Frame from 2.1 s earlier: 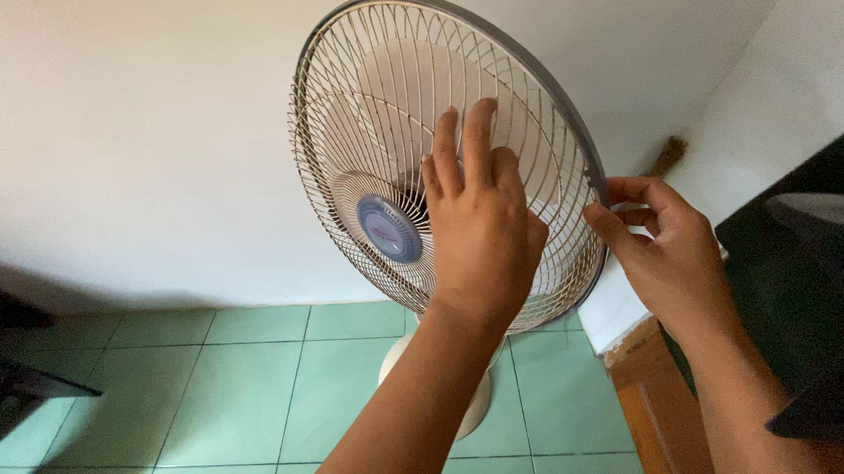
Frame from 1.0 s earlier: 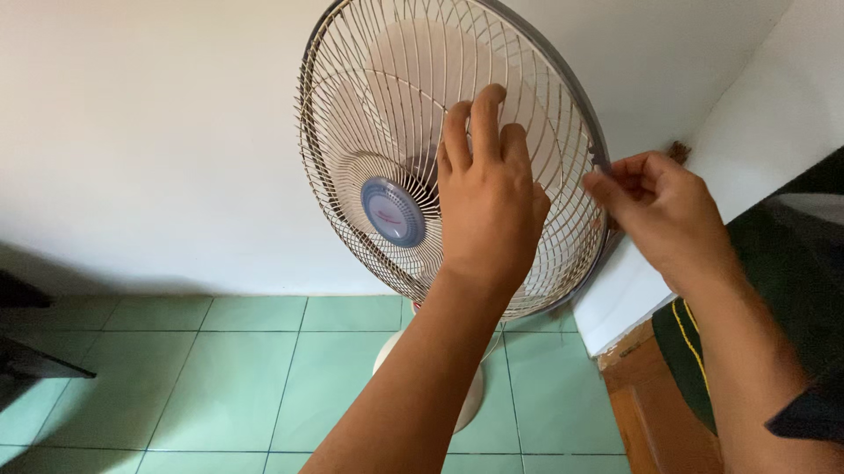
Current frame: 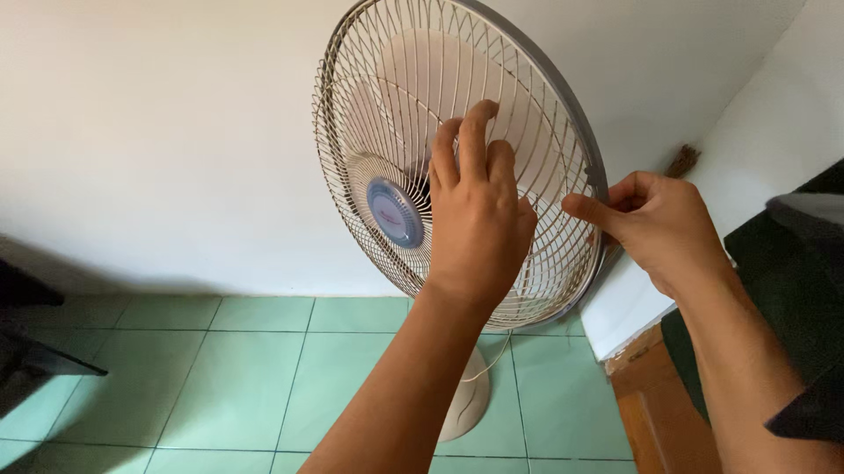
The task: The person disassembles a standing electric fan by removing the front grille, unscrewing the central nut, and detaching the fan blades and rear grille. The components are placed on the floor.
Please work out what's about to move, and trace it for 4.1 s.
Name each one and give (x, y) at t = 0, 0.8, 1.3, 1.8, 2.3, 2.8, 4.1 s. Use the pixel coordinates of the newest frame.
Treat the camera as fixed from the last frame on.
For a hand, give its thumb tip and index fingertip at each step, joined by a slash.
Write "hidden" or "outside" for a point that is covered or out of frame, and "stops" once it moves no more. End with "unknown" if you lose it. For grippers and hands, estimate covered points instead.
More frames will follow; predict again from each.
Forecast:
white wire front grille with blue cap: (409, 187) (407, 193) (404, 193) (404, 194) (406, 195) (404, 199) (426, 192)
standing fan with rear grille: (508, 303) (509, 313) (506, 311) (502, 313) (495, 316) (501, 315) (459, 275)
left hand: (504, 198)/(506, 156) (508, 203)/(504, 157) (505, 205)/(504, 162) (500, 202)/(501, 162) (494, 210)/(501, 168) (500, 197)/(503, 153) (438, 259)/(427, 274)
right hand: (566, 208)/(594, 213) (572, 200)/(605, 195) (566, 207)/(596, 220) (563, 209)/(602, 228) (561, 215)/(603, 233) (520, 295)/(608, 230) (499, 331)/(511, 320)

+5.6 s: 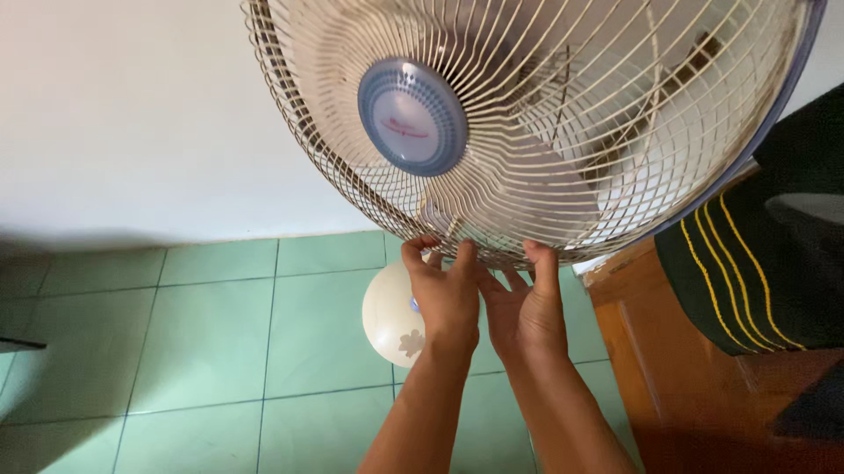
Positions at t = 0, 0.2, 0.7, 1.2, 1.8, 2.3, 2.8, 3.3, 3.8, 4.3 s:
white wire front grille with blue cap: (425, 116) (426, 116) (414, 124) (410, 116) (413, 105) (414, 111) (454, 141) (466, 146) (464, 151) (462, 159)
standing fan with rear grille: (455, 217) (454, 219) (464, 235) (462, 240) (463, 238) (439, 229) (400, 219) (386, 220) (376, 212) (367, 206)
left hand: (469, 244)/(438, 238) (471, 245)/(440, 239) (464, 254)/(433, 247) (453, 251)/(426, 244) (455, 241)/(429, 235) (452, 244)/(422, 239) (417, 257)/(411, 253) (358, 176)/(328, 144) (333, 166)/(318, 160) (329, 172)/(311, 167)
right hand: (533, 242)/(522, 230) (533, 251)/(524, 242) (525, 282)/(540, 252) (519, 277)/(528, 261) (517, 275)/(535, 269) (454, 309)/(457, 289) (454, 241)/(441, 249) (453, 237)/(456, 260) (459, 243)/(460, 270) (460, 235)/(461, 266)

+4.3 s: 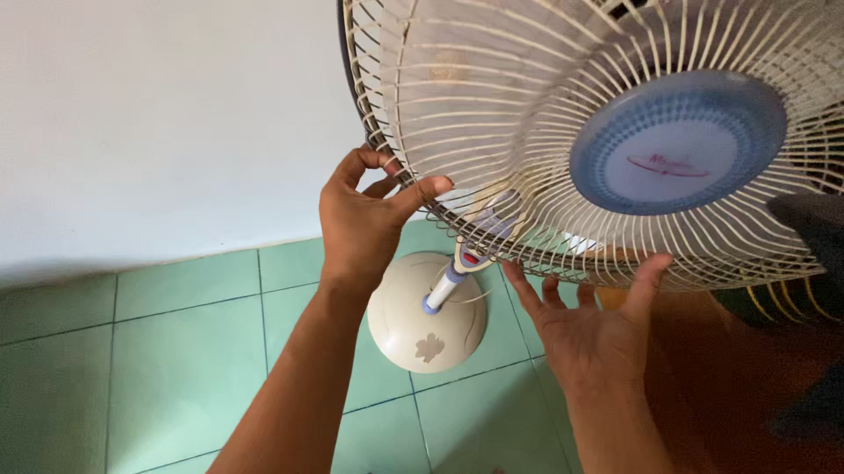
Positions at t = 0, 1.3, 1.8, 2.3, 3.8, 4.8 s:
white wire front grille with blue cap: (675, 140) (692, 140) (715, 135) (702, 147) (706, 161) (691, 165)
left hand: (447, 176)/(402, 169) (463, 191)/(406, 172) (472, 202)/(411, 196) (452, 210)/(403, 183) outside (331, 6)/(359, 64)

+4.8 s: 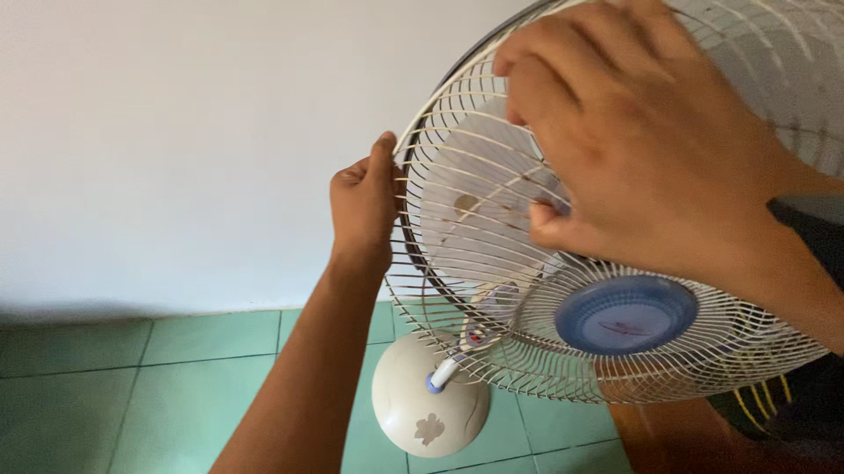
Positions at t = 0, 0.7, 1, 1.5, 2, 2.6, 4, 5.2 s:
white wire front grille with blue cap: (620, 296) (531, 336) (453, 401) outside (269, 398) (296, 387) (314, 390) (294, 411)
left hand: (387, 137)/(400, 176) (292, 219)/(299, 247) (178, 303)/(194, 343) (25, 467)/outside outside outside/(252, 460) (297, 471)/outside (370, 370)/(376, 351)
right hand: (545, 193)/(539, 118) (468, 252)/(444, 78) (455, 355)/(470, 208) outside outside/(317, 469) (372, 416)/(374, 397) (380, 411)/(384, 413) (471, 307)/(456, 300)

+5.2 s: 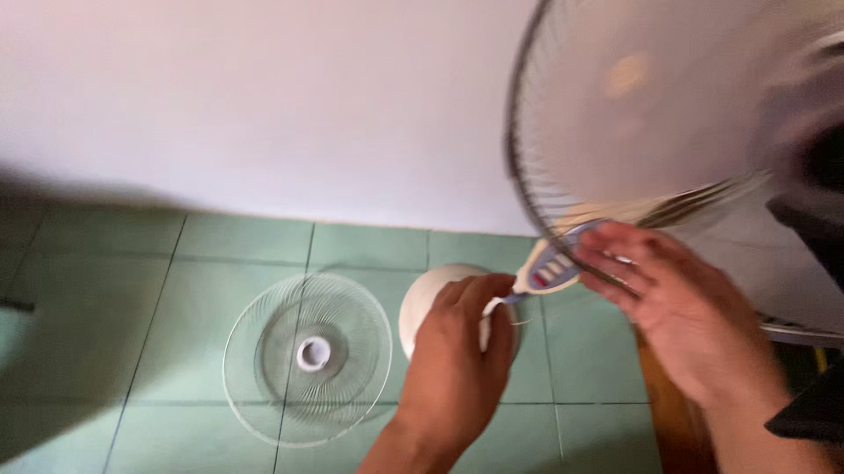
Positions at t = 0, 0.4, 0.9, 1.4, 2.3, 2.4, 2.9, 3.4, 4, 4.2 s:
black central nut: (826, 161) (826, 161) outside outside outside outside outside outside outside outside
translucent fan blades: (798, 132) (798, 132) (834, 85) outside outside outside outside outside outside outside
left hand: (501, 311)/(507, 288) (734, 173)/(688, 182) outside/(808, 180) outside/(832, 172) outside/(815, 199) outside/(813, 193) outside/(789, 179) outside/(792, 186) outside/(811, 196) (804, 131)/(725, 197)
right hand: (642, 247)/(607, 239) (834, 199)/(748, 210) outside outside outside outside outside outside outside outside

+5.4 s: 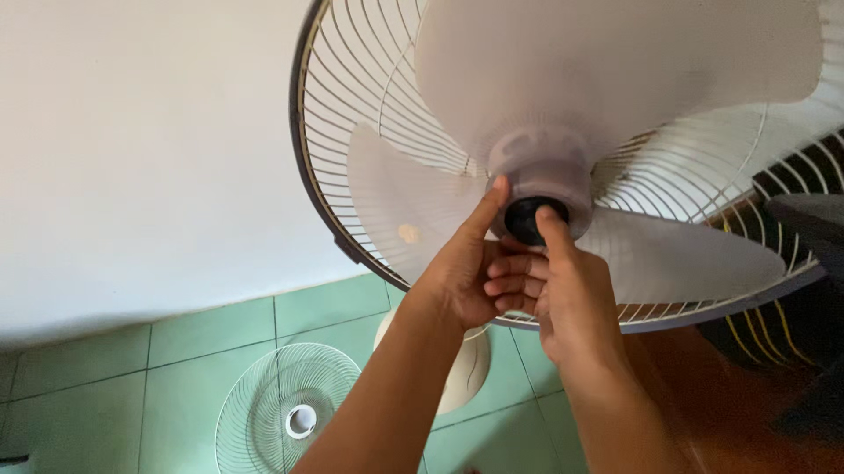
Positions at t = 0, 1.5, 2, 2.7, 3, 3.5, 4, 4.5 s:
left hand: (494, 176)/(539, 252) (500, 179)/(549, 253) (510, 182)/(535, 254) (500, 187)/(562, 249) (489, 194)/(574, 256) (487, 191)/(573, 235) (475, 190)/(582, 235) (475, 200)/(582, 248)
right hand: (546, 212)/(509, 250) (567, 215)/(508, 240) (567, 216)/(516, 242) (579, 223)/(530, 239) (583, 232)/(512, 258) (572, 231)/(506, 240) (543, 225)/(532, 246) (571, 218)/(524, 248)

